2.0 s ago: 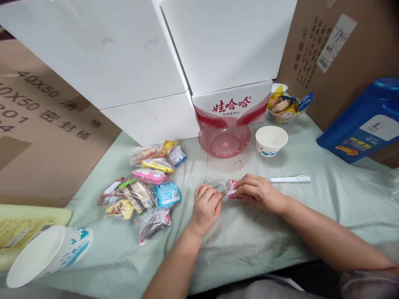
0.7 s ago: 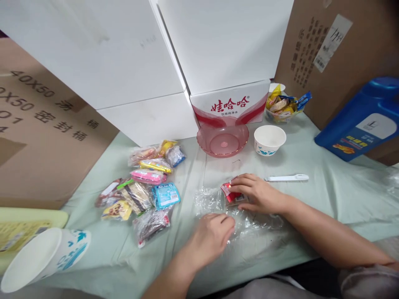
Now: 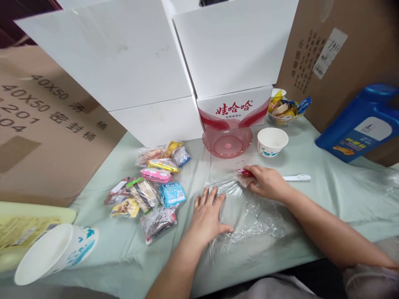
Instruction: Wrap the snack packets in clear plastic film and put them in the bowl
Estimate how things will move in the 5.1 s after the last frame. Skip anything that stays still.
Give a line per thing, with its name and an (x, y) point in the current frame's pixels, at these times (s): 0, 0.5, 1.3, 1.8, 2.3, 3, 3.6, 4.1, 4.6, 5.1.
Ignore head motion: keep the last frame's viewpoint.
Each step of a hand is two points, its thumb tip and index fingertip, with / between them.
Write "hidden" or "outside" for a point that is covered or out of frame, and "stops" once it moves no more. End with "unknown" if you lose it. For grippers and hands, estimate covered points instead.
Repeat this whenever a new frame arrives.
red snack packet: (246, 176) (238, 133) (227, 146) stops
clear plastic film: (244, 213) (247, 209) (244, 210) (245, 216) (244, 210) (247, 211) (244, 201) (248, 200) (239, 195) (241, 197)
left hand: (229, 230)/(224, 196) (228, 234)/(225, 198) (225, 225)/(218, 196) (210, 190)/(210, 190) (214, 193)/(208, 182) (224, 204)/(222, 198) (235, 252)/(233, 239) (220, 215)/(218, 213) (208, 190)/(204, 186) (209, 186)/(208, 186)
right hand: (252, 185)/(243, 170) (245, 142)/(242, 128) (264, 208)/(260, 187) (223, 191)/(219, 189) (222, 162)/(220, 161) (220, 182)/(216, 177) (294, 246)/(278, 234) (294, 198)/(287, 203) (272, 182)/(268, 183) (274, 190)/(271, 187)

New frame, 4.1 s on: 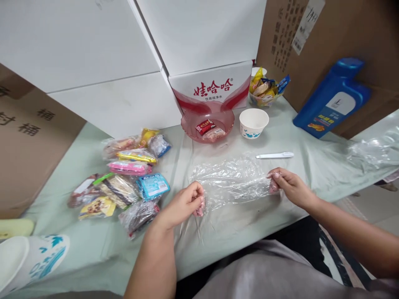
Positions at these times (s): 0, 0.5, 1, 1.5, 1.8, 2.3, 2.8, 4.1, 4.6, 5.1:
clear plastic film: (232, 181) (223, 178) (226, 180) (225, 181) (225, 181) (229, 182) (228, 181) (243, 195) (235, 179) (234, 178)
left hand: (205, 200)/(203, 197) (191, 177)/(187, 174) (192, 173)/(192, 173) (189, 170)/(186, 167) (217, 194)/(219, 177) (208, 208)/(209, 207) (196, 180)/(197, 180) (233, 208)/(240, 199) (224, 203)/(232, 181) (230, 204)/(237, 195)
right hand: (273, 174)/(268, 179) (254, 162)/(251, 164) (256, 169)/(254, 168) (256, 165)/(259, 161) (243, 195)/(238, 172) (265, 192)/(259, 190) (259, 172)/(257, 172) (271, 215)/(258, 215) (230, 164)/(227, 160) (230, 170)/(228, 169)

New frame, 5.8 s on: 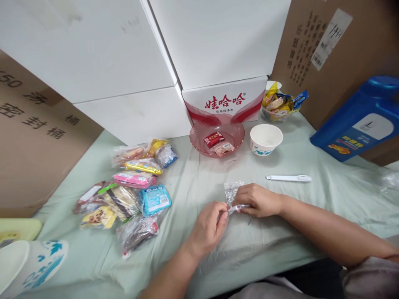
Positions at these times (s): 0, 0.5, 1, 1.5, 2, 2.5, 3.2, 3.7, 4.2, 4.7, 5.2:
clear plastic film: (233, 198) (233, 193) (233, 191) (229, 194) (261, 135) hidden hidden hidden hidden hidden hidden
blue snack packet: (156, 200) (156, 200) (156, 200) (156, 200) (156, 200) (156, 200) (221, 192) (233, 198) stops
clear plastic film: hidden hidden hidden hidden hidden hidden (192, 206) (213, 202) (218, 204) (212, 204) (213, 213)
white utility knife: (289, 178) (289, 178) (289, 178) (289, 178) (289, 178) (289, 178) (289, 178) (272, 183) (242, 199) (291, 197) (292, 203)
left hand: (224, 215)/(228, 210) (227, 213)/(227, 195) (228, 211)/(233, 196) (212, 201)/(217, 198) (218, 211)/(224, 206) (238, 239)/(231, 238) (217, 217)/(221, 210) (207, 205)/(202, 193) (217, 215)/(223, 208) (213, 205)/(210, 191) (233, 250)/(229, 253)
right hand: (238, 217)/(231, 210) (233, 188)/(234, 187) (235, 182)/(235, 182) (228, 213)/(221, 186) (263, 141)/(258, 137) (185, 197)/(178, 188) (229, 185)/(230, 188) (281, 187)/(275, 182) (255, 201)/(245, 194) (277, 193)/(273, 183) (243, 228)/(236, 218)

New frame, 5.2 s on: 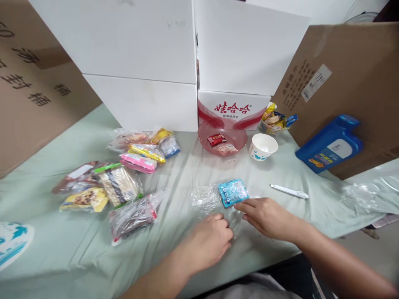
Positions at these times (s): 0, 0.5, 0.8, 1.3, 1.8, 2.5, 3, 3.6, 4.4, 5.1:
blue snack packet: (233, 193) (233, 193) (233, 193) (229, 186) (245, 153) (227, 134) stops
clear plastic film: (215, 203) (229, 209) (234, 206) (235, 214) (240, 205) (227, 212) (228, 212) (235, 196) (234, 202) (233, 203)
left hand: (232, 238)/(228, 241) (216, 216)/(219, 193) (216, 216)/(211, 184) (218, 226)/(220, 200) (219, 230)/(220, 200) (217, 209)/(223, 202) (214, 211)/(212, 201) (206, 233)/(212, 238) (204, 188)/(200, 182) (207, 196)/(204, 184)
right hand: (245, 216)/(237, 209) (251, 192)/(241, 182) (256, 182)/(255, 176) (235, 194)/(227, 179) (249, 155)/(247, 153) (235, 209)/(229, 190) (258, 222)/(251, 193) (285, 214)/(275, 212) (270, 192)/(268, 190) (270, 190)/(268, 192)

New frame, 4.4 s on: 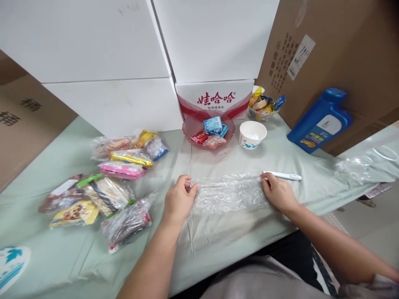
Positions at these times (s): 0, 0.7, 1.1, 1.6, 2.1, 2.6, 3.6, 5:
left hand: (196, 184)/(191, 180) (199, 192)/(195, 181) (196, 196)/(197, 184) (212, 208)/(220, 199) (198, 204)/(202, 198) (195, 217)/(198, 221) (214, 198)/(212, 180) (230, 226)/(233, 194)
right hand: (263, 179)/(261, 177) (261, 178)/(260, 179) (262, 177)/(260, 178) (261, 177)/(261, 172) (246, 209)/(240, 183) (271, 213)/(266, 207) (251, 214)/(245, 185) (227, 176)/(225, 178)

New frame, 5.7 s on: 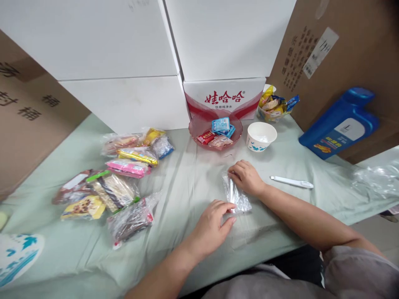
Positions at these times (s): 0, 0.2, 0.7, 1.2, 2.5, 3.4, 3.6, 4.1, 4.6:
clear plastic film: (237, 194) (235, 193) (233, 194) (227, 188) (221, 189) (256, 131) hidden hidden hidden
dark snack packet in film: (130, 221) (130, 221) (130, 221) (130, 221) (130, 221) (130, 221) (130, 221) (130, 221) (209, 193)
left hand: (231, 219)/(237, 208) (227, 212)/(232, 209) (235, 217)/(237, 210) (221, 203)/(225, 204) (220, 198)/(223, 192) (221, 205)/(224, 199) (224, 205)/(226, 203) (223, 228)/(229, 223) (211, 203)/(214, 194)
right hand: (228, 174)/(228, 174) (228, 174)/(229, 172) (231, 177)/(228, 176) (235, 220)/(226, 202) (225, 191)/(218, 186) (260, 132)/(254, 131) (246, 136)/(244, 135) (156, 219)/(133, 204) (230, 186)/(222, 191)

